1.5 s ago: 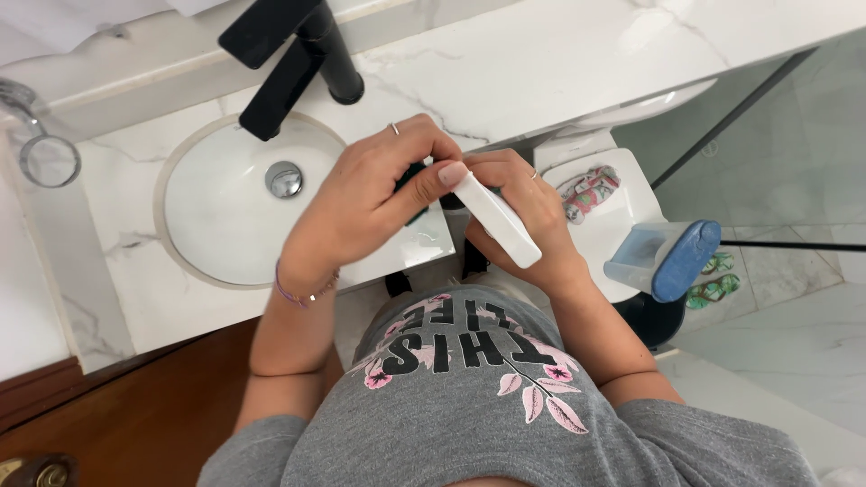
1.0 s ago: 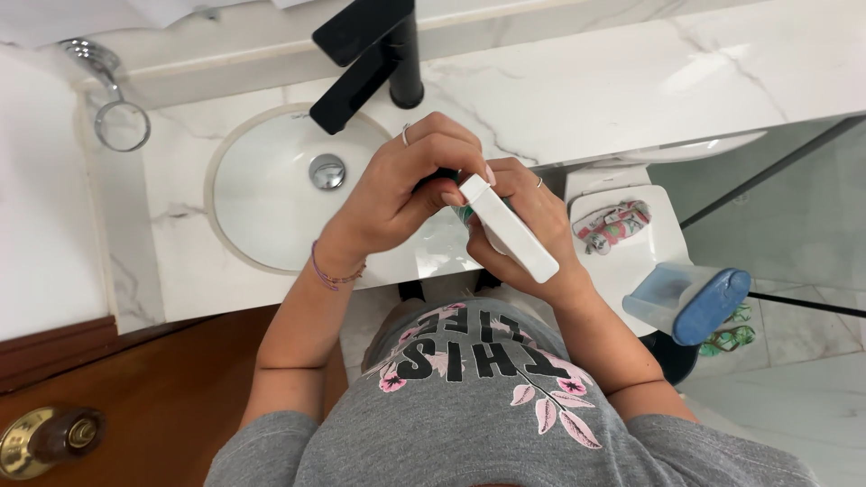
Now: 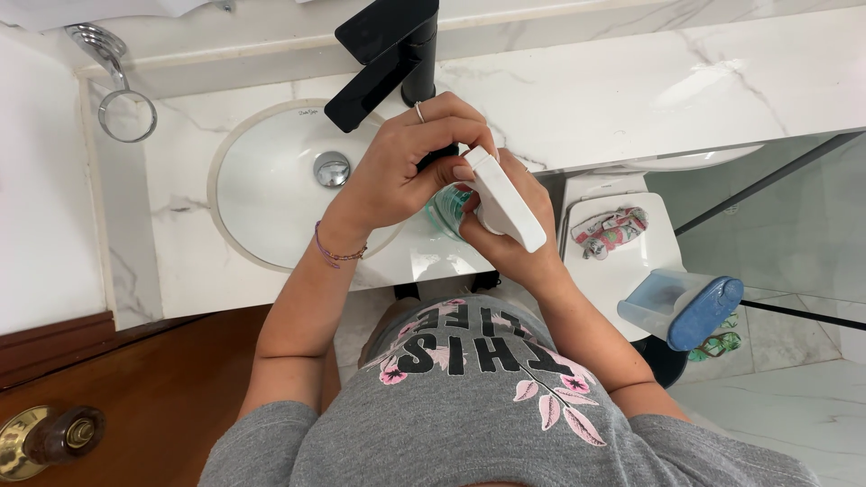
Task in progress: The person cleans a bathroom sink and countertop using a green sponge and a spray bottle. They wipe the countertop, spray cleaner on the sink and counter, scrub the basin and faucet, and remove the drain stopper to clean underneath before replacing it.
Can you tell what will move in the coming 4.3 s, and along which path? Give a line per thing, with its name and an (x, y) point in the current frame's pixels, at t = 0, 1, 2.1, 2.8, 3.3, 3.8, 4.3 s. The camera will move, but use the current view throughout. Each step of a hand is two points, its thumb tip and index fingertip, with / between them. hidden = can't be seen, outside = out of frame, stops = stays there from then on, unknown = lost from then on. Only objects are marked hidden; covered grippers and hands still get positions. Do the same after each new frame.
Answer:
spray bottle of green cleaner: (483, 207) (539, 227) (552, 206) (520, 216) (511, 225) (520, 234) (569, 236)
green sponge: (433, 161) (312, 210) (317, 208) (318, 205) (328, 207) (328, 207) (321, 207)
left hand: (480, 165)/(495, 151) (344, 196)/(332, 185) (343, 200)/(339, 194) (342, 197)/(339, 194) (353, 198)/(351, 194) (353, 200)/(350, 197) (347, 203)/(342, 195)
right hand: (465, 206)/(468, 179) (531, 208)/(538, 181) (556, 191)/(562, 159) (518, 202)/(525, 186) (514, 205)/(518, 190) (520, 206)/(527, 189) (572, 199)/(584, 183)

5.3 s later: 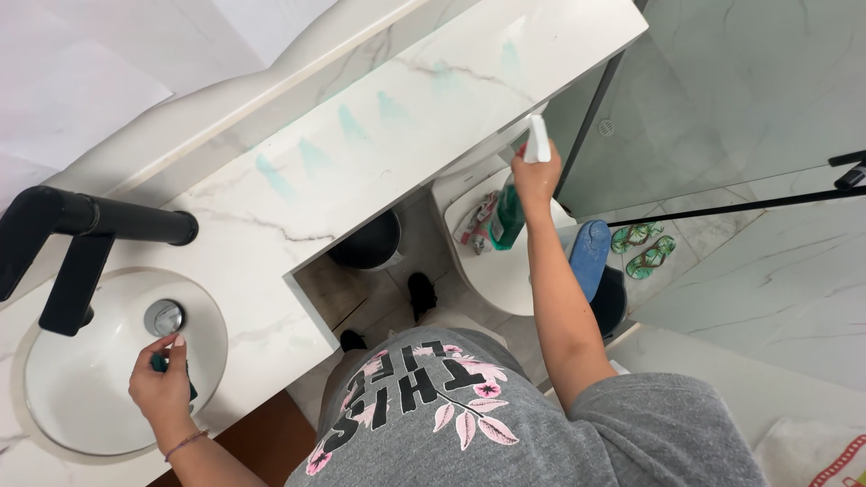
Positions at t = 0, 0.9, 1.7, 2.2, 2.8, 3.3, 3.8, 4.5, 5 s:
spray bottle of green cleaner: (514, 203) (463, 239) (339, 305) (344, 330) (278, 342) (257, 317) (207, 341) (142, 355) (86, 410)
green sponge: (162, 364) (175, 368) (138, 413) (100, 482) outside outside outside outside outside
left hand: (180, 342)/(176, 342) (192, 347)/(184, 345) (152, 385)/(147, 382) (107, 448)/(104, 445) outside outside outside outside outside
right hand: (520, 161)/(525, 149) (438, 202)/(439, 186) (310, 285)/(294, 275) (348, 340)/(328, 329) (261, 343)/(231, 329) (204, 341)/(178, 341) (156, 371)/(129, 369) (125, 400)/(106, 404) (66, 444)/(45, 446)

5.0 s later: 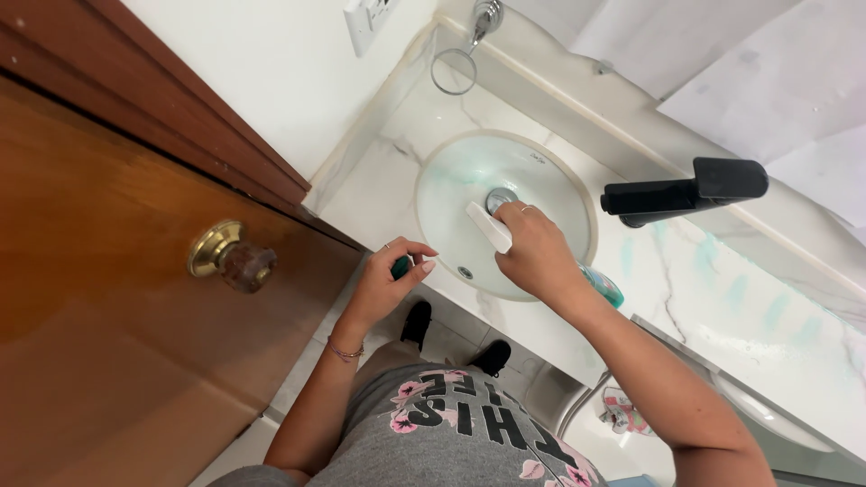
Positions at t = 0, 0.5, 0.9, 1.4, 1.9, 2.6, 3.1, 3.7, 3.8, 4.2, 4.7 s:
spray bottle of green cleaner: (582, 275) (500, 195) (473, 181) (504, 222) (515, 178) (611, 290) (669, 346) (723, 363) (714, 370) (639, 354) (591, 316)
green sponge: (401, 268) (394, 252) (388, 249) (389, 259) (403, 261) (437, 260) (450, 264) (456, 271) (457, 271) (453, 272) (450, 279)
left hand: (433, 265)/(431, 257) (426, 248)/(426, 242) (419, 245)/(419, 238) (420, 252)/(418, 247) (435, 260)/(435, 252) (470, 267)/(470, 260) (479, 277)/(483, 268) (483, 286)/(488, 276) (482, 286)/(489, 276) (483, 283)/(483, 273) (482, 290)/(481, 280)
right hand: (513, 247)/(498, 226) (499, 198)/(494, 176) (472, 186)/(464, 164) (453, 217)/(439, 203) (517, 189)/(519, 164) (608, 297)/(618, 267) (666, 302)/(676, 275) (720, 317)/(720, 285) (708, 320)/(708, 291) (624, 296)/(632, 275) (574, 266)/(572, 241)

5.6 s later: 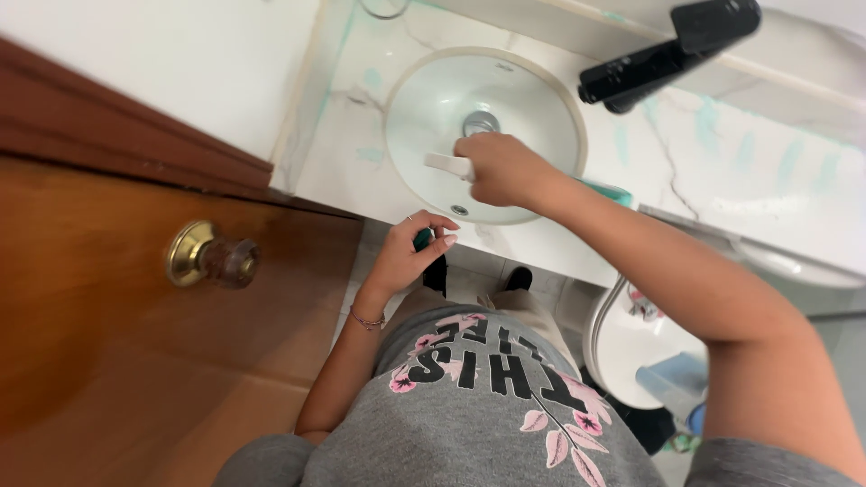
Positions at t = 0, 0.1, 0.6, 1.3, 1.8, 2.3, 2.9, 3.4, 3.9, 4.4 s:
spray bottle of green cleaner: (575, 189) (596, 203) (685, 338) (770, 383) (855, 378) outside (863, 348) (780, 311) (796, 402) (673, 433)
green sponge: (422, 239) (429, 238) (486, 232) (550, 251) (634, 265) (652, 273) (641, 283) (537, 258) (456, 247) (489, 245)
left hand: (455, 241)/(455, 230) (461, 242)/(460, 229) (514, 243)/(518, 235) (567, 265)/(572, 257) (649, 278)/(648, 271) (666, 285)/(665, 277) (660, 297)/(663, 286) (567, 258)/(563, 251) (481, 214)/(485, 212) (520, 207)/(520, 207)
right hand: (490, 185)/(466, 166) (521, 200)/(496, 170) (642, 295)/(637, 270) (763, 344)/(774, 336) (856, 347)/outside outside (820, 301)/(831, 290) (746, 267)/(766, 224) (747, 386)/(801, 362) (653, 406)/(682, 414)

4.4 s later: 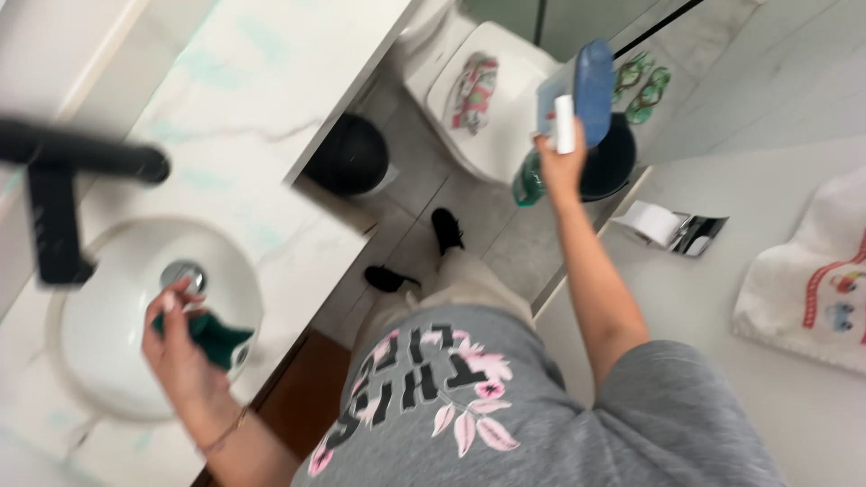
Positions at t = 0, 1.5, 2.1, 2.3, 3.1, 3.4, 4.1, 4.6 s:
spray bottle of green cleaner: (536, 169) (523, 125) stops
green sponge: (212, 337) (285, 217) (227, 150) (321, 19) (216, 135) (185, 24) (171, 133) (279, 53)
left hand: (172, 296)/(182, 284) (273, 192)/(263, 187) (153, 326)/(172, 305) (141, 346)/(165, 319) (161, 315)/(193, 290) (172, 313)/(199, 286) (184, 300)/(207, 275) (200, 284)/(228, 261)
right hand: (536, 137)/(556, 109) (292, 208)/(278, 190) (235, 169)/(216, 150) (308, 53)/(298, 25) (236, 138)/(202, 125) (193, 40)/(185, 30) (187, 148)/(164, 149) (280, 54)/(269, 54)

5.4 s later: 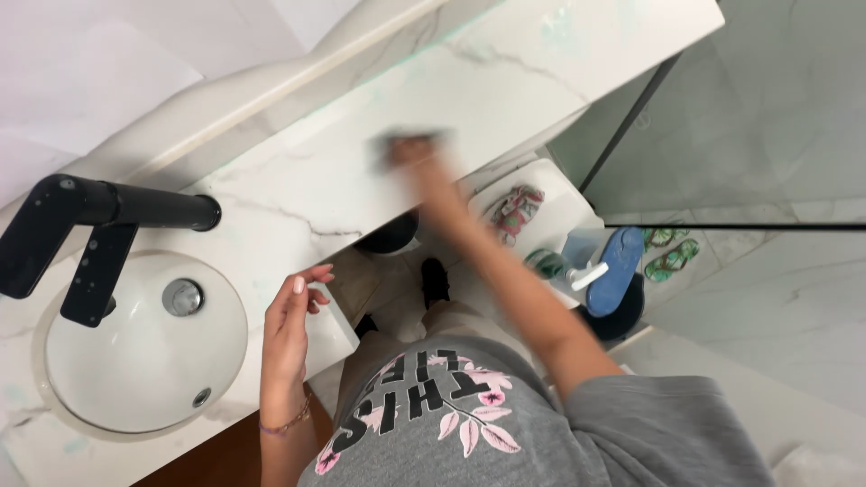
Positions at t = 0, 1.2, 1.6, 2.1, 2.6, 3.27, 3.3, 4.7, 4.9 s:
green sponge: (407, 149) (446, 108) (591, 10) outside outside outside (545, 3) (339, 69) (412, 39)
left hand: (300, 279)/(330, 269) (334, 251)/(359, 247) (324, 254)/(353, 259) (321, 278)/(350, 275) (321, 289)/(348, 282) (353, 259)/(379, 261) (358, 257)/(384, 257) (301, 270)/(329, 259) (299, 274)/(328, 263)
right hand: (415, 151)/(396, 153) (464, 113)/(442, 103) (579, 36)/(571, 13) outside outside outside (537, 16)/(531, 10) (356, 74)/(334, 65) (419, 38)/(416, 32)

